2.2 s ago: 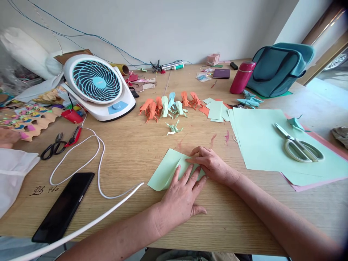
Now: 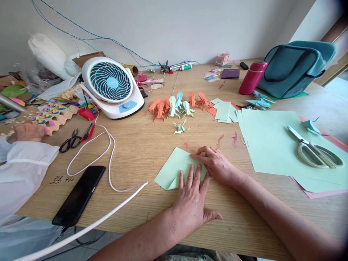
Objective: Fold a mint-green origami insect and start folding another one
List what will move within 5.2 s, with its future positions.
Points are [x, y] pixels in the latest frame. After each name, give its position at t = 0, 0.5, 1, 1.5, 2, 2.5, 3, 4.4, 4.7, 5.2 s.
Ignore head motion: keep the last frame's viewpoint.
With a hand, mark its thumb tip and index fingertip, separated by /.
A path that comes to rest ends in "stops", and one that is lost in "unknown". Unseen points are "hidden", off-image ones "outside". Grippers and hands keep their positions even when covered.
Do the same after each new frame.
left hand: [226, 218]/[208, 173] [223, 217]/[204, 175] [219, 219]/[202, 177] [218, 215]/[202, 178] [213, 212]/[203, 179] [217, 212]/[196, 179] [205, 214]/[193, 180] [186, 222]/[177, 187] [181, 218]/[173, 188] [179, 178]/[170, 164]
right hand: [203, 162]/[191, 157] [205, 161]/[190, 157] [205, 161]/[190, 157] [203, 162]/[190, 157] [211, 151]/[201, 144] [187, 160]/[181, 148] [196, 157]/[193, 145] [197, 173]/[188, 161] [199, 173]/[190, 158] [200, 170]/[197, 155]

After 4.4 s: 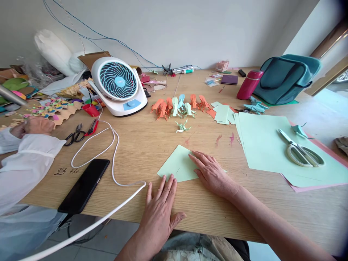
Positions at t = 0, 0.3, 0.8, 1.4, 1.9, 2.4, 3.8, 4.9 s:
mint-green folded paper sheet: [184, 165] [184, 165] [186, 164] [194, 167] [212, 151] [209, 147] [205, 138] [197, 130]
left hand: [186, 211]/[178, 180] [181, 208]/[175, 180] [180, 172]/[172, 160] [183, 162]/[180, 151] [196, 142]/[193, 135] [196, 145]/[192, 145] [196, 145]/[191, 150] [178, 132]/[172, 136]
right hand: [197, 168]/[189, 157] [198, 168]/[191, 154] [199, 166]/[197, 152] [204, 162]/[200, 149] [224, 144]/[223, 148] [220, 147]/[215, 149] [206, 161]/[219, 164] [217, 153]/[217, 154]

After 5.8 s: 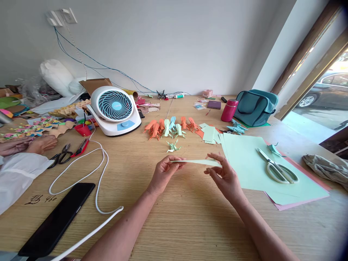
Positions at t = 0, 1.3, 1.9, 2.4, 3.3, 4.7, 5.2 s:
left hand: [181, 164]/[181, 161] [183, 168]/[184, 170] [180, 162]/[180, 170] [177, 159]/[177, 165] [195, 180]/[194, 159] [189, 175]/[193, 169] [186, 173]/[194, 171]
right hand: [209, 168]/[210, 156] [211, 167]/[206, 178] [212, 163]/[210, 171] [207, 170]/[210, 154] [213, 173]/[211, 164] [210, 173]/[207, 171] [209, 174]/[207, 167]

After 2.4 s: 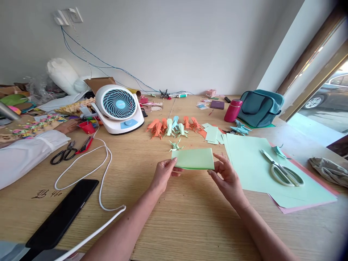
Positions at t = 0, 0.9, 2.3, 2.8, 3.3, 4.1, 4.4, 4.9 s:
mint-green folded paper sheet: [194, 159] [198, 162] [199, 167] stops
left hand: [180, 158]/[179, 164] [198, 179]/[198, 159] [192, 174]/[196, 168] [189, 173]/[197, 171] [188, 172]/[199, 168] [194, 178]/[204, 173] stops
right hand: [210, 170]/[213, 154] [216, 173]/[214, 164] [214, 173]/[211, 171] [212, 175]/[210, 167] [215, 174]/[222, 169] [210, 179]/[213, 170] [208, 178]/[207, 173] [208, 180]/[205, 177]

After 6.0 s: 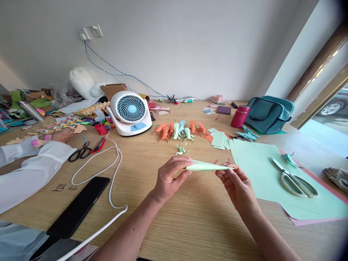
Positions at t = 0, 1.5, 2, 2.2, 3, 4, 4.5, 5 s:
mint-green folded paper sheet: [206, 166] [192, 179] [190, 212] [192, 207] [192, 204] [191, 201] [194, 203] [194, 207]
left hand: [190, 172]/[193, 165] [187, 161]/[187, 161] [202, 177]/[197, 181] [204, 175]/[204, 180] [205, 178]/[209, 179] [202, 172]/[202, 176] [203, 173]/[201, 179] [202, 171]/[198, 180]
right hand: [229, 169]/[228, 168] [210, 185]/[207, 183] [202, 186]/[200, 191] [202, 184]/[201, 191] [202, 188]/[205, 195] [201, 186]/[200, 189] [202, 186]/[203, 192] [202, 187]/[203, 193]

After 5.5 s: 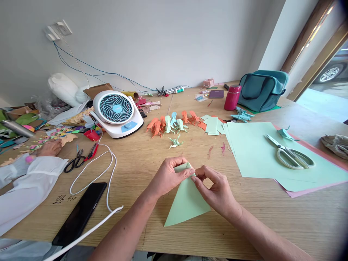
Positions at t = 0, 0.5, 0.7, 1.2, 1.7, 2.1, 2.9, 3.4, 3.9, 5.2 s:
mint-green folded paper sheet: [186, 199] [187, 197] [183, 184] [193, 180] [202, 176] [205, 175] [207, 176] [210, 178] [211, 177] [188, 202]
left hand: [196, 169]/[190, 175] [193, 167]/[186, 173] [182, 156]/[175, 163] [175, 160]/[174, 159] [191, 169]/[189, 171] [198, 170]/[198, 172] [202, 169]/[204, 174] [206, 168]/[207, 174] [200, 166]/[202, 168] [194, 169]/[197, 166]
right hand: [194, 177]/[197, 183] [194, 177]/[196, 184] [193, 178]/[192, 181] [202, 172]/[202, 176] [208, 173]/[208, 174] [209, 171]/[210, 172] [211, 169]/[210, 171] [212, 168]/[211, 172] [220, 162]/[218, 168] [207, 210]/[202, 203]

